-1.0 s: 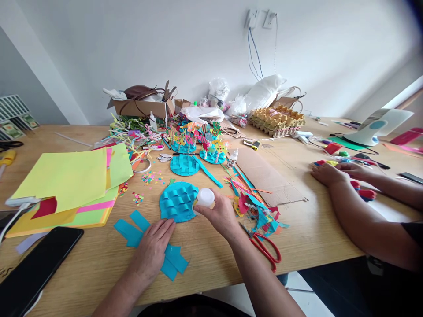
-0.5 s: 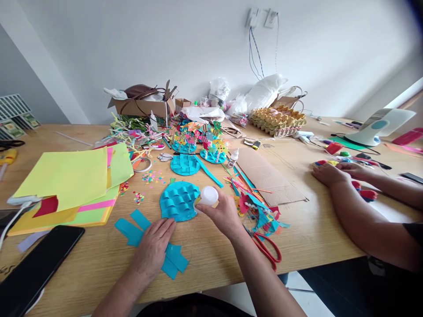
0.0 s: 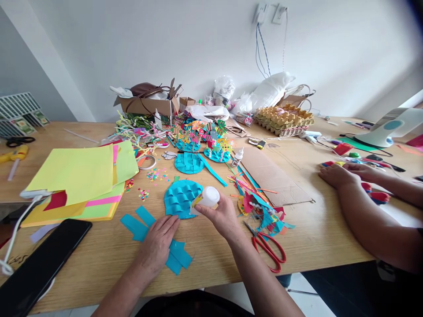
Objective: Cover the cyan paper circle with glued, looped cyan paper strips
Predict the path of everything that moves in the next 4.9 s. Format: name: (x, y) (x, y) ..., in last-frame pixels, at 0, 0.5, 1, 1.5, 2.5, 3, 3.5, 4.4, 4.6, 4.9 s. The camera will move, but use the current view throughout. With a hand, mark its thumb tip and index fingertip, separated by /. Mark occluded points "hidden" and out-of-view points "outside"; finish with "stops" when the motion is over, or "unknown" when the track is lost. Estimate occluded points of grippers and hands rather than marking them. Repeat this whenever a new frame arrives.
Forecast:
white glue bottle: (208, 198) (199, 201) (224, 197) (227, 204) (224, 207) (230, 154) (228, 162) stops
cyan paper strip: (177, 247) (177, 247) (164, 255) (205, 243) (202, 241) hidden hidden (179, 241) (184, 250) (191, 245)
left hand: (164, 237)/(181, 221) (163, 238)/(181, 222) (159, 243)/(179, 228) (218, 234)/(220, 211) (215, 230)/(220, 211) unknown
right hand: (195, 205)/(201, 200) (188, 207)/(194, 201) (228, 193)/(227, 192) (234, 203)/(230, 199) (220, 217)/(223, 202) (224, 165)/(226, 159) (222, 171)/(224, 165) (204, 246)/(195, 243) (205, 249)/(197, 248) (217, 252)/(214, 236)

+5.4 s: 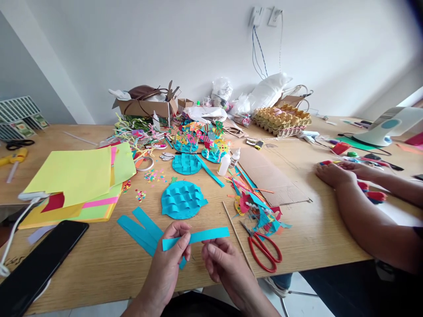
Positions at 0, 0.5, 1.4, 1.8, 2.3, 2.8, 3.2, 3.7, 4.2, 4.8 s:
cyan paper strip: (196, 237) (203, 222) (193, 212) (193, 211) (193, 211) (193, 211) (191, 211) (191, 211) (194, 210) (194, 210)
left hand: (191, 231)/(189, 230) (163, 230)/(161, 223) (167, 227)/(180, 222) (168, 225)/(180, 221) (170, 224)/(180, 220) (169, 224)/(179, 217) (168, 225)/(181, 218) (178, 220)/(186, 214) (185, 215)/(193, 214) (186, 215)/(193, 214)
right hand: (207, 245)/(204, 251) (204, 221)/(206, 231) (195, 215)/(197, 223) (195, 214)/(196, 223) (194, 215)/(195, 223) (194, 216)/(195, 225) (193, 216)/(193, 225) stops

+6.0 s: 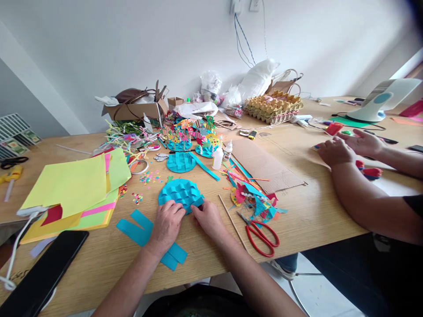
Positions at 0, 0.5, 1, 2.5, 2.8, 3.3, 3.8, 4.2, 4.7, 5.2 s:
left hand: (183, 213)/(186, 214) (180, 214)/(186, 213) (177, 214)/(183, 207) (182, 215)/(188, 212) (185, 215)/(190, 211) stops
right hand: (193, 207)/(195, 215) (198, 203)/(198, 211) (199, 203)/(199, 207) (200, 204)/(201, 207) (198, 205)/(196, 208) (197, 207)/(193, 210) stops

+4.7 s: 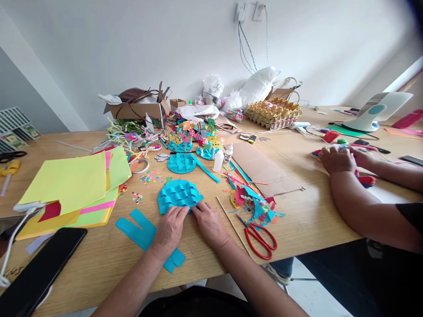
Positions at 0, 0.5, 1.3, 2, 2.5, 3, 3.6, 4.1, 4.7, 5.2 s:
wooden skewer: (233, 226) (233, 226) (225, 217) (202, 234) (206, 226) (227, 214) (230, 225) stops
left hand: (182, 215)/(191, 208) (181, 216)/(190, 209) (170, 221)/(176, 222) (169, 223)/(174, 224) (167, 222)/(169, 223) (166, 220)/(168, 224) (170, 219)/(170, 224) (174, 218)/(173, 223) (170, 221)/(175, 219) (171, 224)/(178, 217)
right hand: (193, 213)/(192, 214) (195, 213)/(192, 213) (237, 226)/(232, 227) (213, 238)/(204, 241) (212, 228)/(207, 234) (230, 215)/(227, 217) (190, 225)/(184, 220) (189, 223)/(179, 214) (189, 223)/(180, 213) (188, 226)/(180, 220)

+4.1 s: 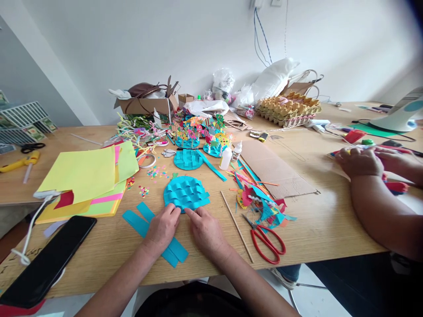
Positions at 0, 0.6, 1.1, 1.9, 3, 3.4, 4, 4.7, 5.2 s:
wooden skewer: (237, 225) (237, 225) (237, 225) (237, 225) (233, 218) (227, 202) stops
left hand: (178, 214)/(177, 219) (175, 217)/(180, 215) (175, 219)/(182, 213) (175, 218)/(184, 212) (177, 219)/(184, 212) (184, 209)/(188, 204) stops
right hand: (194, 220)/(184, 210) (194, 220)/(185, 210) (192, 223)/(185, 216) (192, 222)/(186, 216) (240, 224)/(240, 226) (212, 206)/(209, 205) (202, 203)/(202, 206) (199, 202)/(198, 208) (200, 203)/(196, 205)

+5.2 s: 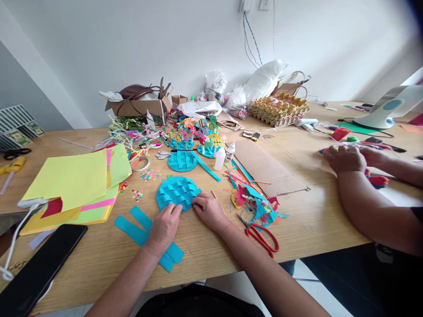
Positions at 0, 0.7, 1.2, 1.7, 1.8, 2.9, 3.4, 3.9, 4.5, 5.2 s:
left hand: (179, 212)/(183, 207) (179, 212)/(184, 207) (173, 215)/(181, 209) (171, 217)/(179, 213) (170, 218)/(180, 213) (170, 221)/(178, 213) (168, 221)/(178, 213) (169, 220)/(178, 213) (164, 222)/(176, 213) (164, 222)/(176, 214)
right hand: (195, 205)/(191, 207) (196, 205)/(188, 206) (197, 205)/(188, 205) (197, 205)/(188, 206) (197, 205)/(188, 206) (189, 220)/(180, 217) (190, 218)/(181, 212) (189, 216)/(180, 208) (198, 207)/(192, 207) (198, 208)/(191, 204)

